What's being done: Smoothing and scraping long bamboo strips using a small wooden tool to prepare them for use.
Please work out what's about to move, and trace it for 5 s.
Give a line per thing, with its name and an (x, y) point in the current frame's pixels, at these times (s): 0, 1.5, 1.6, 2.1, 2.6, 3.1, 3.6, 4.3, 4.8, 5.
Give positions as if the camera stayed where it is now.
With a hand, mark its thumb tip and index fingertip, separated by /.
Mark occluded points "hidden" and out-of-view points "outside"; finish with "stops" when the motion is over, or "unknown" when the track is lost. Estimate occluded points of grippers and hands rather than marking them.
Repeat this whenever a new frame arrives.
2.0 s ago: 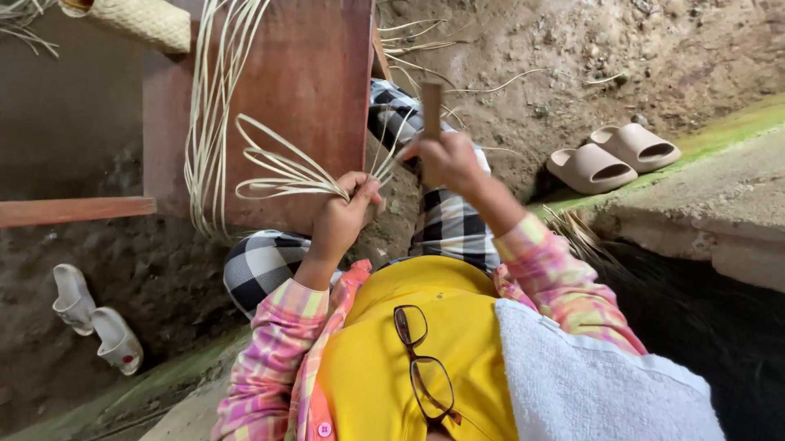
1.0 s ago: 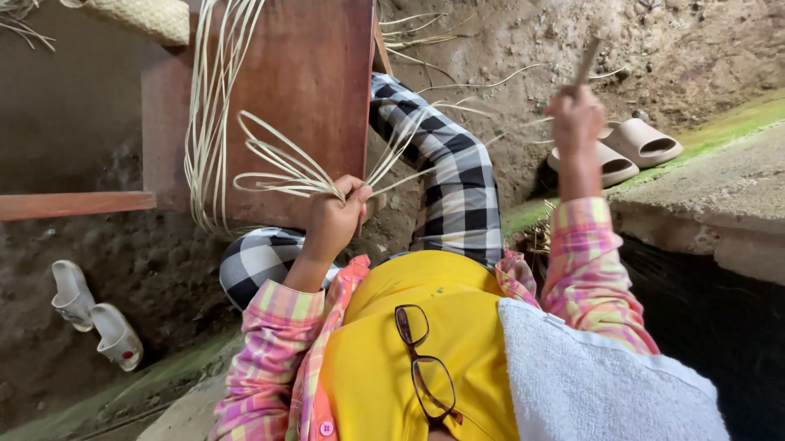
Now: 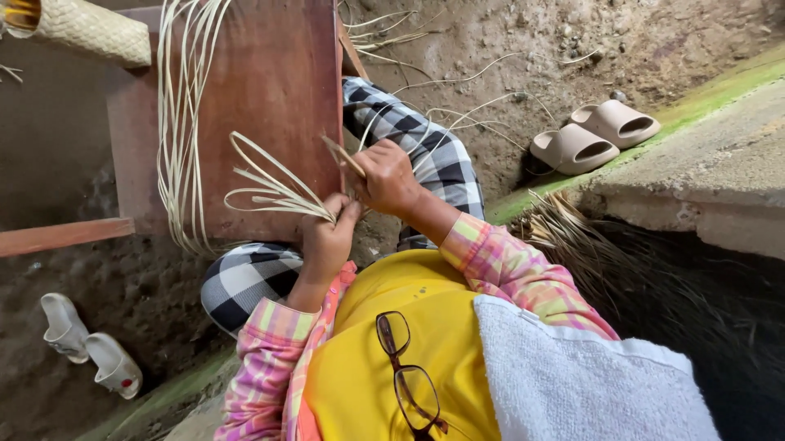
flat wooden scraper: (348, 160) (429, 155) (435, 154) (457, 144) (396, 169) (377, 176) (415, 96) (411, 212) (401, 157) (487, 70)
small bunch of bamboo strips: (324, 213) (349, 213) (353, 218) (349, 217) (343, 219) (344, 219) (297, 268) (340, 207) (334, 221) (317, 241)
left hand: (355, 207)/(357, 215) (384, 201)/(384, 221) (388, 207)/(386, 227) (383, 205)/(386, 224) (382, 208)/(382, 215) (378, 214)/(381, 228) (350, 257)/(350, 276) (366, 195)/(366, 206) (361, 209)/(368, 218) (351, 233)/(359, 245)
right hand: (348, 164)/(358, 173) (400, 163)/(396, 160) (407, 162)/(403, 160) (434, 140)/(425, 153) (386, 186)/(381, 196) (370, 185)/(386, 199) (411, 108)/(416, 123) (389, 198)/(373, 191) (391, 145)/(396, 155) (474, 66)/(473, 87)

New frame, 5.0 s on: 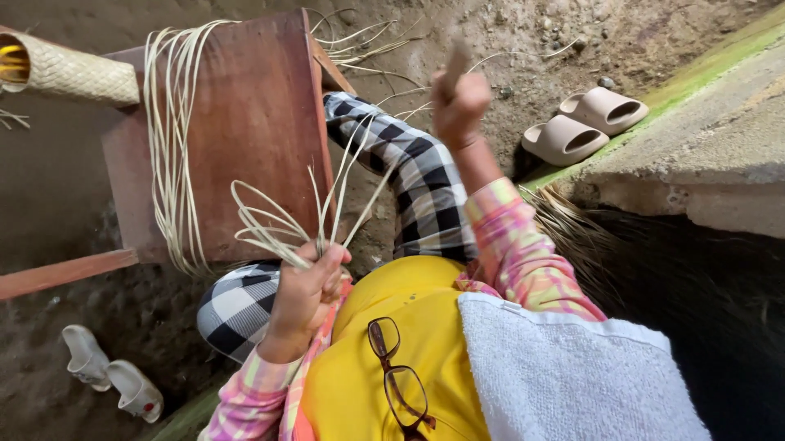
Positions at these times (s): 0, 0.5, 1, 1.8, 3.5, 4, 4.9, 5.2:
flat wooden scraper: (453, 74) (351, 167) (359, 126) (328, 183) (550, 103) (462, 241) (532, 84) (576, 71)
small bunch of bamboo strips: (304, 257) (303, 245) (261, 289) (310, 215) (256, 302) (354, 225) (331, 261) (289, 305)
left hand: (336, 247)/(344, 257) (334, 245)/(336, 245) (300, 284)/(308, 290) (347, 213)/(354, 210) (289, 331)/(284, 322) (379, 223)/(389, 240) (365, 270)/(366, 276) (326, 318)/(316, 333)
right hand: (439, 72)/(442, 91) (357, 192)/(358, 203) (358, 132)/(362, 142) (335, 190)/(346, 191) (529, 105)/(514, 117) (419, 232)/(396, 223) (511, 75)/(501, 89) (565, 69)/(549, 95)

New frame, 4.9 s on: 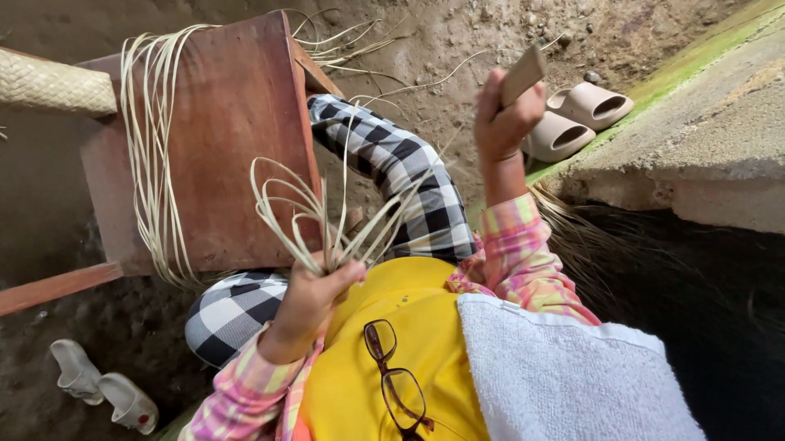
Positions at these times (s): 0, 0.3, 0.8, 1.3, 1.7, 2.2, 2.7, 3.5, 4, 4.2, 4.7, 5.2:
flat wooden scraper: (519, 80) (564, 65) (609, 53) (433, 136) (429, 131) (372, 188) (450, 76) (418, 89) (414, 127) (367, 174) (405, 86) (477, 56)
small bunch of bamboo strips: (321, 263) (281, 308) (296, 239) (326, 206) (336, 213) (347, 232) (290, 255) (316, 269) (333, 261) (355, 259) (349, 268) (322, 272)
left hand: (356, 271)/(358, 277) (318, 320)/(309, 336) (335, 260)/(329, 239) (357, 203)/(361, 224) (363, 212)/(356, 228) (365, 237)/(349, 258) (320, 254)/(304, 275) (322, 269)/(323, 262) (310, 251)/(316, 261) (324, 241)/(336, 243) (305, 249)/(314, 256) (311, 266)/(297, 266)
right hand: (497, 71)/(488, 86) (553, 64)/(538, 90) (591, 55)/(575, 69) (414, 136)/(404, 158) (408, 147)/(399, 161) (363, 191)/(383, 202) (434, 94)/(441, 105) (408, 86)/(414, 73) (390, 131)/(383, 156) (353, 192)/(358, 212) (389, 105)/(408, 115) (459, 73)/(453, 82)

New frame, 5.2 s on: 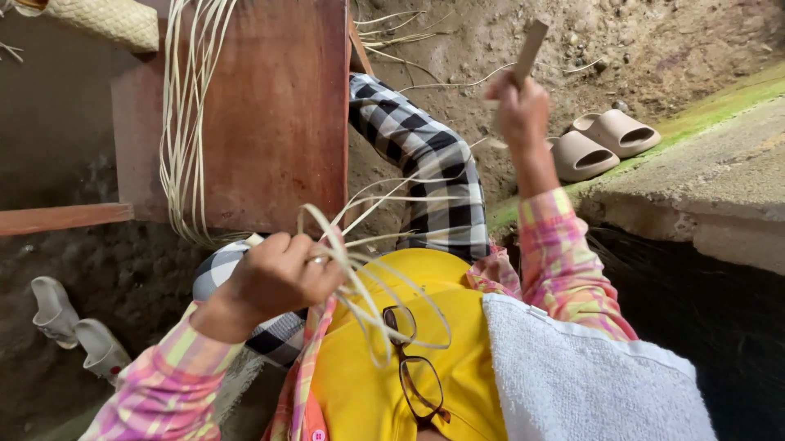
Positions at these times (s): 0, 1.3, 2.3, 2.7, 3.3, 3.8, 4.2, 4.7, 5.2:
flat wooden scraper: (524, 64) (446, 94) (353, 158) (487, 68) (398, 146) (410, 103) (563, 41) (381, 176) (352, 196)
small bunch of bamboo strips: (341, 251) (308, 206) (342, 194) (300, 244) (314, 215) (312, 246) (262, 278) (360, 259) (371, 256)
left hand: (342, 241)/(327, 239) (343, 211)/(326, 229) (373, 197)/(377, 212) (340, 252)/(344, 258) (352, 230)/(354, 233) (352, 250)/(354, 258) (298, 282)/(302, 278) (344, 236)/(347, 238) (348, 241)/(352, 247)
right hand: (503, 77)/(493, 86) (416, 124)/(422, 134) (360, 176)/(377, 177) (481, 77)/(490, 92) (388, 164)/(375, 174) (409, 126)/(418, 128) (548, 45)/(546, 67) (380, 192)/(386, 217) (354, 220)/(371, 234)

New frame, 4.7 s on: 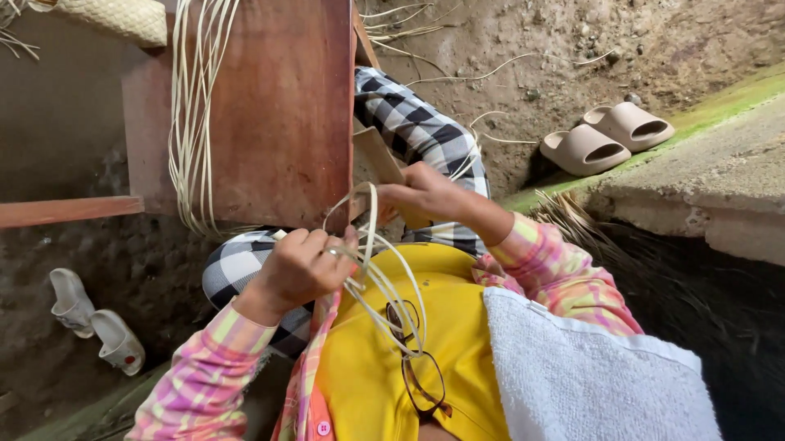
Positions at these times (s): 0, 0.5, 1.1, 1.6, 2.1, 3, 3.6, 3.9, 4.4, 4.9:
flat wooden scraper: (386, 172) (356, 191) (497, 67) (366, 178) (478, 53) (433, 79) (555, 73) (608, 83) (473, 220) (639, 49)
small bunch of bamboo strips: (364, 255) (376, 253) (281, 274) (307, 228) (232, 256) (317, 229) (221, 339) (310, 214) (366, 205) (297, 290)
left hand: (349, 232)/(351, 234) (352, 237)/(356, 243) (313, 283)/(317, 278) (357, 231)/(354, 241) (277, 252)/(280, 272) (360, 238)/(364, 246) (294, 345)/(300, 354) (355, 221)/(366, 222) (406, 202)/(408, 210) (346, 302)/(351, 310)
right hand: (385, 188)/(391, 213) (358, 215)/(376, 230) (488, 80)/(494, 102) (366, 197)/(365, 203) (463, 70)/(478, 84) (428, 95)/(443, 105) (556, 62)/(555, 75) (578, 80)/(561, 104) (435, 200)/(416, 183) (617, 35)/(590, 41)

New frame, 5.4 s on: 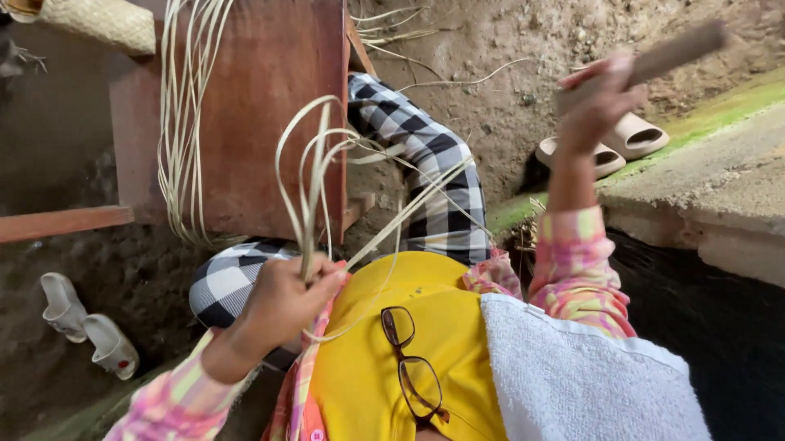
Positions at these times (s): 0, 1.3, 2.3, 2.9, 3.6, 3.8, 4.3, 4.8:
flat wooden scraper: (644, 66) (593, 101) (550, 148) (366, 97) (627, 21) (669, 4) (341, 106) (412, 41)
small bunch of bamboo strips: (309, 260) (260, 302) (420, 142) (355, 151) (332, 133) (335, 50) (409, 103) (376, 144)
left hand: (341, 284)/(336, 291) (276, 324)/(271, 325) (384, 170)/(380, 185) (343, 170)/(330, 180) (26, 244)/(50, 234) (189, 161)/(195, 153) (320, 173)/(321, 171) (338, 230)/(324, 243)
right hand: (614, 64)/(592, 73) (576, 107)/(564, 120) (537, 136)/(501, 142) (358, 107)/(375, 131) (620, 17)/(603, 44) outside/(634, 2) (340, 135)/(355, 147) (397, 62)/(409, 69)

